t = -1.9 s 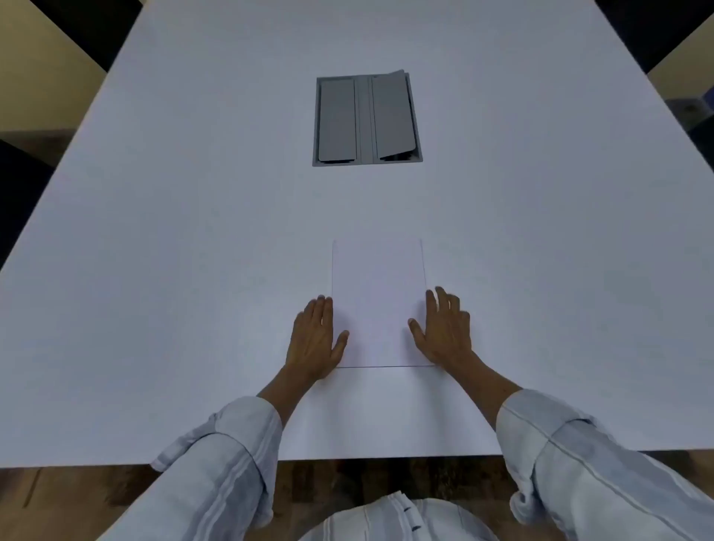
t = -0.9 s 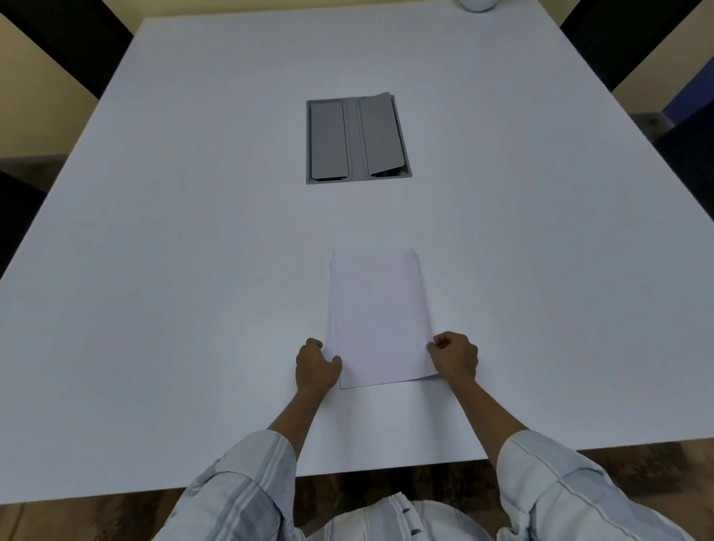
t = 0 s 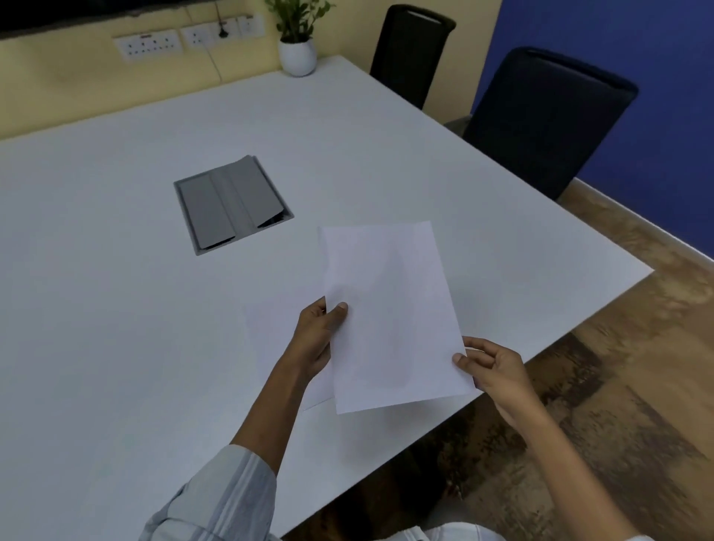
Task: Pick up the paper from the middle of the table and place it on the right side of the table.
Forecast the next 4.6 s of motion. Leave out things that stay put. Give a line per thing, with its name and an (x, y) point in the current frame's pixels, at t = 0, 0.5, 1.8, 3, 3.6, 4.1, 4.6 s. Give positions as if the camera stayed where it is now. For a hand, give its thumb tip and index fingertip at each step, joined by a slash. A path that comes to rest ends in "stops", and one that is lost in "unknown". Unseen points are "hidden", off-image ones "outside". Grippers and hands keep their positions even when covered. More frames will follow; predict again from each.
white paper sheet: (390, 315) (575, 272) outside outside (407, 3) (363, 52) (352, 87)
left hand: (346, 307)/(354, 299) (520, 254)/(530, 249) outside outside (406, 19)/(404, 17) (365, 63)/(361, 66) (358, 100)/(355, 99)
right hand: (454, 357)/(457, 341) (651, 328)/(656, 314) outside outside (422, 0)/outside (373, 48)/(369, 45) (361, 80)/(356, 79)

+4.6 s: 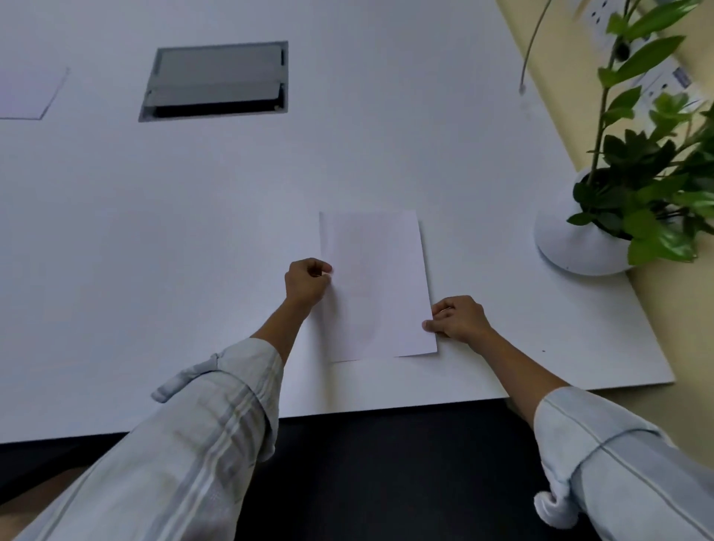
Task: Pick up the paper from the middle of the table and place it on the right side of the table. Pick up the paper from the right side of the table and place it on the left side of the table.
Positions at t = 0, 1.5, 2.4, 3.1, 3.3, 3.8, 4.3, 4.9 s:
left hand: (325, 279)/(331, 273) (346, 320)/(314, 263) outside outside outside outside outside outside
right hand: (423, 330)/(433, 321) (394, 318)/(403, 275) outside outside outside outside outside outside

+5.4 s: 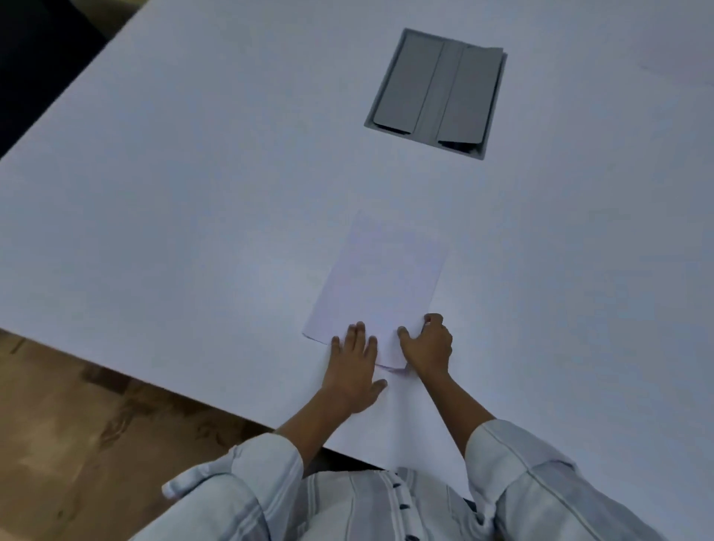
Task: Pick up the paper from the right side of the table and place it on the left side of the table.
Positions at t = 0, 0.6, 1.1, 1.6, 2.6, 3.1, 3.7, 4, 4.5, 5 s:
white paper sheet: (379, 290) (381, 292) (480, 347) outside outside outside outside outside (700, 265) (674, 283)
left hand: (384, 376)/(370, 332) (374, 320)/(351, 282) (436, 318)/(444, 318) outside outside outside outside outside outside outside/(701, 310)
right hand: (401, 328)/(426, 321) (426, 334)/(428, 333) (546, 408)/(552, 401) outside outside outside outside outside outside outside

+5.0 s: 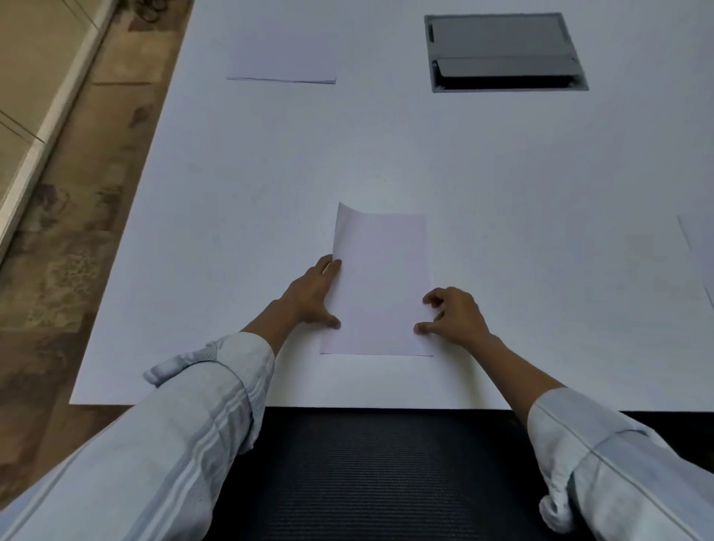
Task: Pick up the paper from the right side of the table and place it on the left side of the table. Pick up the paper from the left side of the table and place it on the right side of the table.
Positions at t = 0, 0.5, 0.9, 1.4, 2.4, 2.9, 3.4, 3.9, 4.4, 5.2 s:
left hand: (340, 328)/(335, 259) (335, 342)/(333, 265) (336, 341)/(329, 259) (294, 321)/(272, 224) outside outside (65, 56)/(73, 23) (174, 45)/(197, 42) (231, 44)/(259, 42) (261, 9)/(280, 20)
right hand: (415, 332)/(427, 306) (413, 343)/(423, 289) (412, 332)/(429, 287) (391, 304)/(410, 253) (39, 230)/(80, 177) (56, 127)/(100, 101) (125, 77)/(165, 68) (199, 52)/(231, 63) (254, 57)/(274, 78) (260, 45)/(259, 46)

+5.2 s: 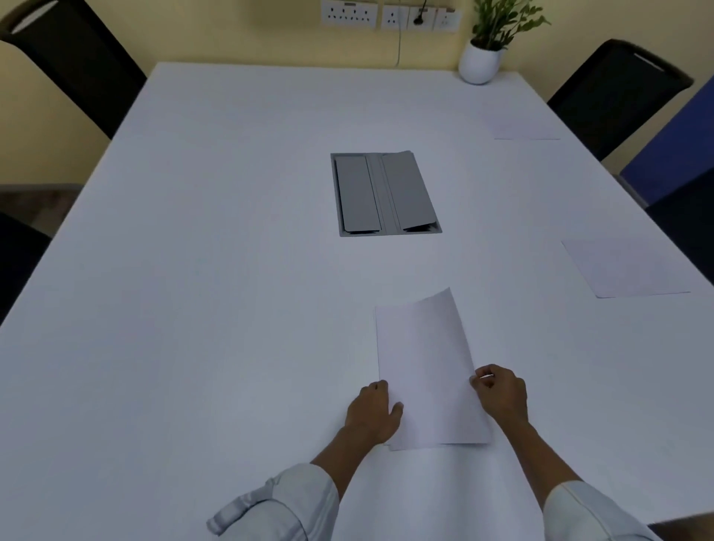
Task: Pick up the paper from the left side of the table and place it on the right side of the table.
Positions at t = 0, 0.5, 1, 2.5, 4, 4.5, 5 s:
white paper sheet: (430, 374) (413, 362) (279, 388) outside outside (162, 66) (192, 98)
left hand: (398, 400)/(382, 383) (374, 388)/(342, 379) (199, 415)/(208, 405) outside outside (155, 46)/(164, 50) (183, 80)/(192, 85)
right hand: (473, 381)/(475, 381) (467, 385)/(469, 379) (339, 412)/(344, 400) outside (28, 18)/(42, 10) (134, 72)/(155, 75) (167, 105)/(189, 110)

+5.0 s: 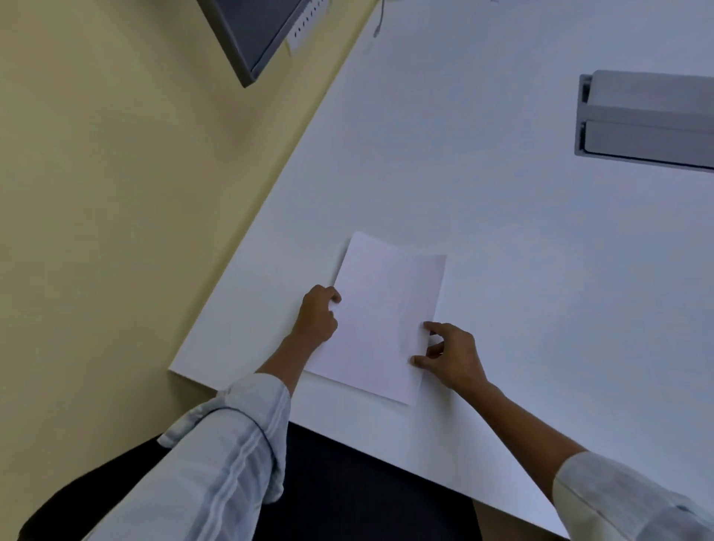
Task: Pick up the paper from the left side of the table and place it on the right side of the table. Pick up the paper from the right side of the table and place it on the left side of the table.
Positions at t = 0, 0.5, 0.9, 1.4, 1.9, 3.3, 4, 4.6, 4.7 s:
left hand: (320, 319)/(332, 307) (364, 347)/(357, 293) (365, 366)/(359, 299) (384, 362)/(369, 289) (626, 353)/(604, 264) unknown
right hand: (411, 365)/(424, 328) (400, 363)/(428, 313) (397, 381)/(421, 312) (410, 367)/(437, 314) (669, 410)/(704, 350) unknown

